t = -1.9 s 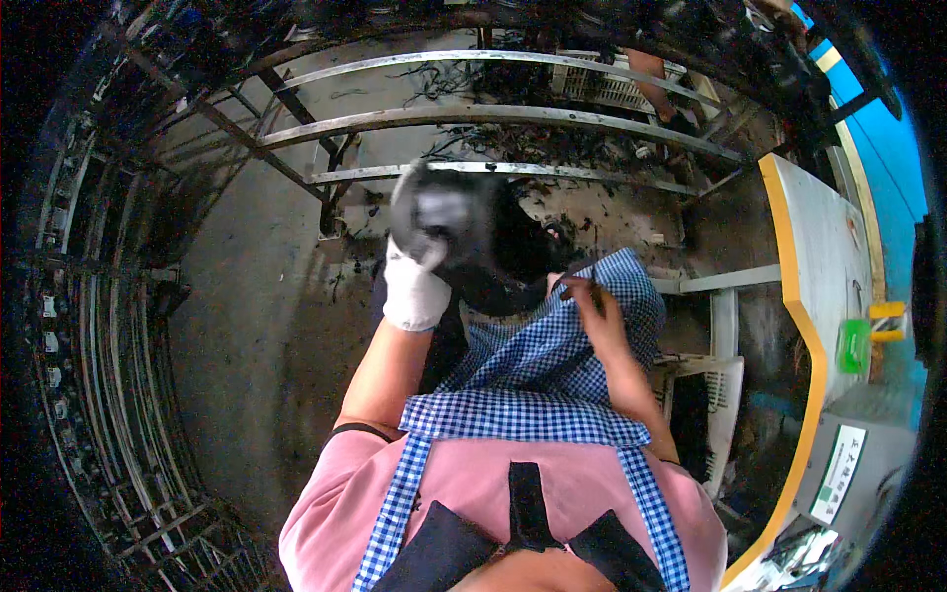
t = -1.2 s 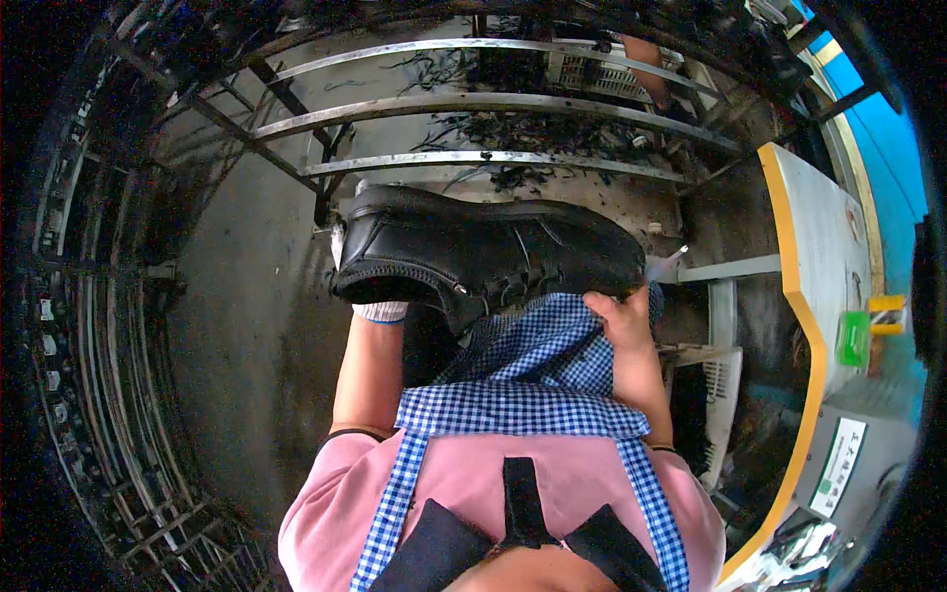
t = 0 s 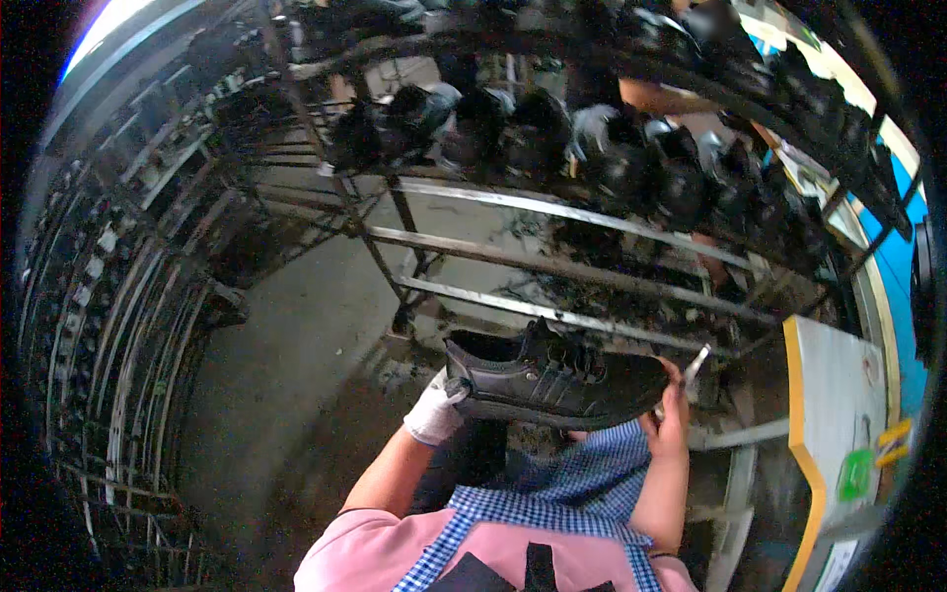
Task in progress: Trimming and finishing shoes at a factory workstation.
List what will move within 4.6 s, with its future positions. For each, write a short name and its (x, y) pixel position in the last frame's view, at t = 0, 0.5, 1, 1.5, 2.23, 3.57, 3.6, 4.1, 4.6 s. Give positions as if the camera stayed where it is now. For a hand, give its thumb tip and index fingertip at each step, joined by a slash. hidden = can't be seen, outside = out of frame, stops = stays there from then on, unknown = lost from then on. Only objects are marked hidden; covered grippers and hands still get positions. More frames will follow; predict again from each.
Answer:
black lace-up shoe: (550, 380) (292, 101) outside (379, 5) (379, 5) hidden hidden hidden hidden
black lace-up shoe: hidden hidden hidden (311, 20) (270, 90) (575, 403) (573, 403) (554, 410) (555, 423)
small trimming knife: (692, 367) (668, 376) (667, 393) (662, 397) (659, 399) (639, 381) (637, 381) (614, 380) (605, 389)
left hand: (466, 389)/(473, 358) (277, 202)/(257, 185) (348, 4)/(309, 16) (309, 22)/(266, 31) (243, 155)/(237, 149) (542, 393)/(543, 342) (553, 390)/(551, 335) (558, 387)/(558, 342) (561, 406)/(560, 361)
right hand: (672, 384)/(660, 365) (657, 380)/(657, 369) (654, 393)/(651, 392) (650, 397)/(647, 397) (649, 395)/(646, 394) (593, 402)/(610, 368) (590, 405)/(607, 370) (612, 395)/(618, 366) (623, 409)/(602, 390)

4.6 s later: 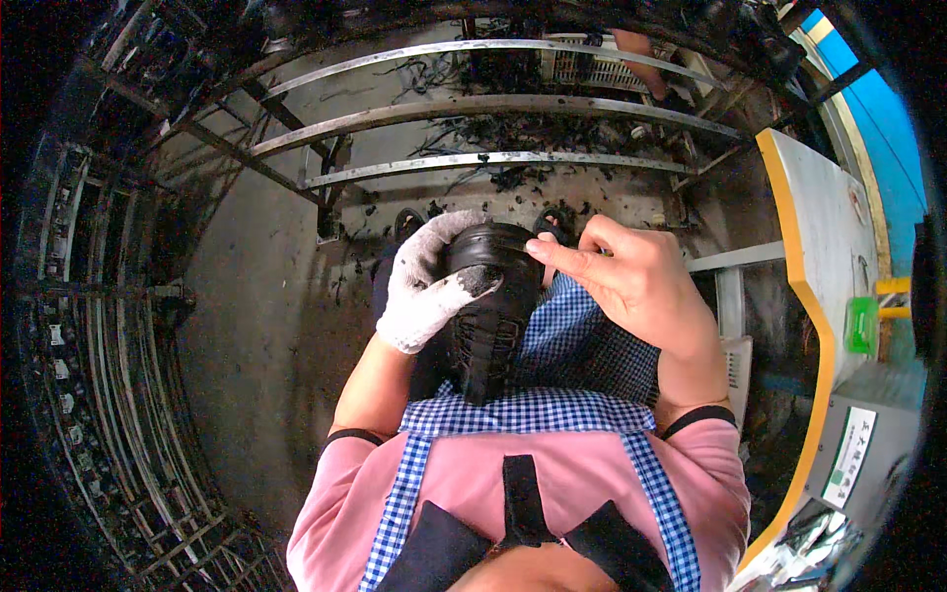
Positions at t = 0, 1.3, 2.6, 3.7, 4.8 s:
black lace-up shoe: (493, 303) (497, 313) (503, 316) (449, 263) (497, 247)
small trimming knife: (545, 246) (554, 257) (568, 257) hidden (634, 210)
left hand: (492, 281)/(478, 221) (499, 291)/(483, 231) (504, 296)/(492, 235) (318, 218)/(363, 188) (397, 264)/(392, 223)
right hand: (578, 267)/(540, 249) (592, 276)/(561, 260) (608, 274)/(582, 262) (553, 337)/(565, 265) (582, 286)/(601, 217)

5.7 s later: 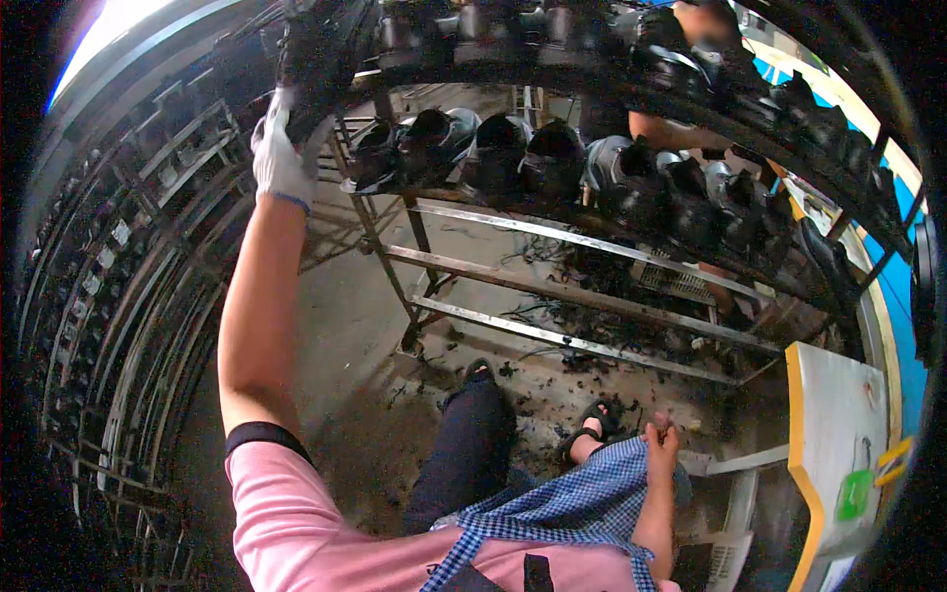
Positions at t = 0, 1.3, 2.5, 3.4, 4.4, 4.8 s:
black lace-up shoe: (827, 260) (825, 265) (605, 462) (605, 427) (600, 418) (597, 414)
small trimming knife: hidden hidden hidden (639, 437) (658, 422) (629, 447)
left hand: (285, 96)/(285, 94) (544, 408)/(556, 396) (619, 457)/(614, 455) (604, 432)/(616, 419) (597, 442)/(607, 430) (596, 434)/(605, 417)
right hand: (651, 426)/(656, 417) (852, 298)/(856, 287) (629, 423)/(635, 406) (634, 441)/(638, 426) (641, 430)/(656, 415) (634, 436)/(642, 415)

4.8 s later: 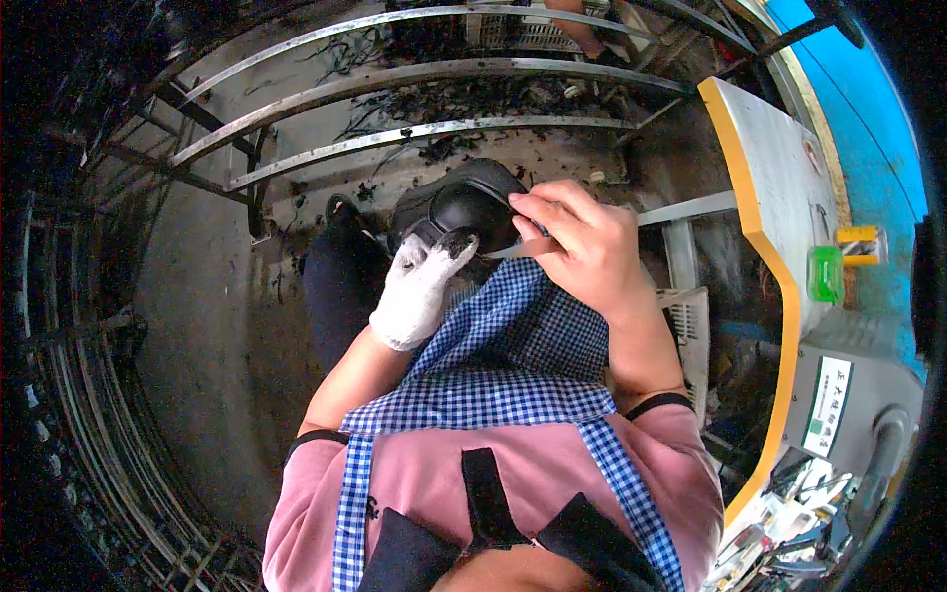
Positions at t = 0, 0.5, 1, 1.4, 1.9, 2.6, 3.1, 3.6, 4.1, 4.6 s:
black lace-up shoe: (459, 215) (426, 191) (433, 203) (417, 193) (400, 192) (422, 206) (439, 214) (439, 211) (448, 229) (466, 250)
small trimming knife: (521, 249) (494, 203) (480, 200) (482, 195) (475, 193) (498, 164) hidden hidden hidden hidden
left hand: (465, 245)/(471, 215) (453, 245)/(446, 204) (445, 267)/(431, 218) (453, 269)/(429, 213) (431, 240)/(420, 210) (457, 251)/(446, 219) (480, 260)/(485, 248) (495, 328)/(496, 306) (358, 215)/(313, 159) (385, 253)/(355, 176)
right hand: (522, 230)/(520, 199) (523, 240)/(510, 199) (512, 236)/(490, 200) (520, 242)/(499, 206) (509, 246)/(488, 206) (512, 210)/(508, 166) (531, 208)/(540, 175) (529, 260)/(512, 230) (498, 305)/(496, 258) (542, 273)/(522, 264)

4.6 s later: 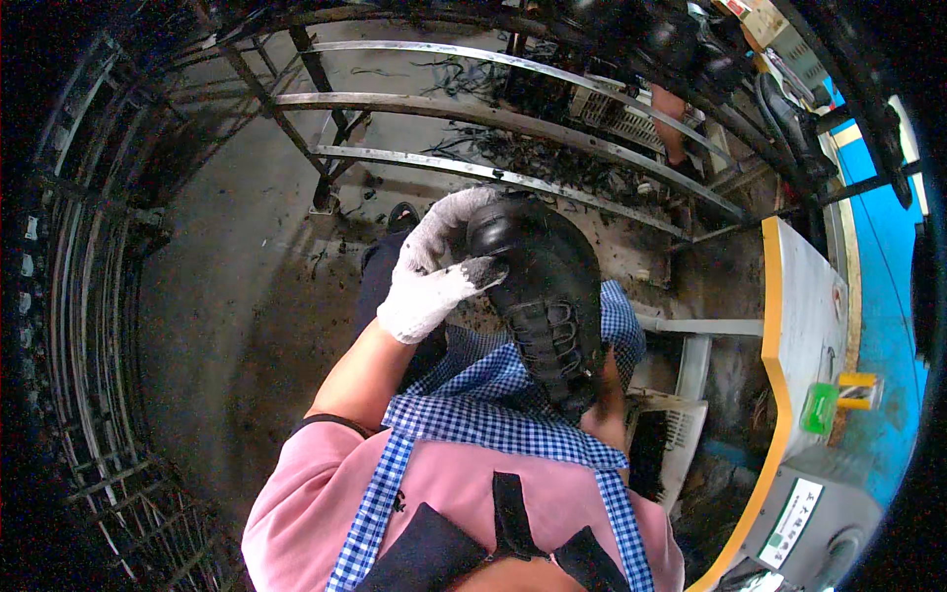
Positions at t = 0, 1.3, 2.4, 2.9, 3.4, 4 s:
black lace-up shoe: (543, 296) (529, 333) (526, 330) stops
small trimming knife: hidden (572, 301) (599, 307) (588, 299) (591, 292) (584, 302)
left hand: (498, 273)/(489, 197) (539, 326)/(545, 248) (538, 320)/(537, 251) (531, 322)/(532, 250) (536, 326)/(539, 257) (532, 328)/(536, 261)
right hand: (590, 339)/(571, 326) (595, 328)/(584, 299) (627, 335)/(612, 314) (618, 327)/(602, 304) (612, 321)/(601, 300) (614, 329)/(599, 309)

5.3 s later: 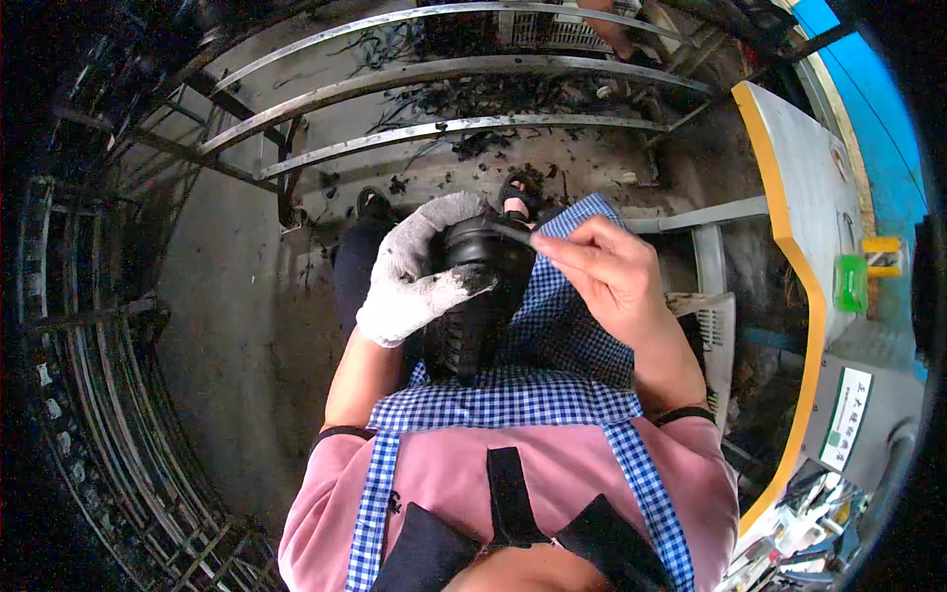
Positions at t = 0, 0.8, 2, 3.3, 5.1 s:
black lace-up shoe: (478, 296) (476, 295) (475, 287) (572, 176) outside
small trimming knife: (528, 238) (513, 241) (577, 236) hidden (762, 10)
left hand: (486, 282)/(474, 211) (491, 282)/(476, 212) (472, 274)/(460, 203) (379, 186)/(397, 180) (420, 218)/(420, 191)
right hand: (558, 261)/(537, 240) (552, 263)/(523, 244) (587, 256)/(582, 221) (653, 258)/(653, 219) (761, 17)/(774, 24)

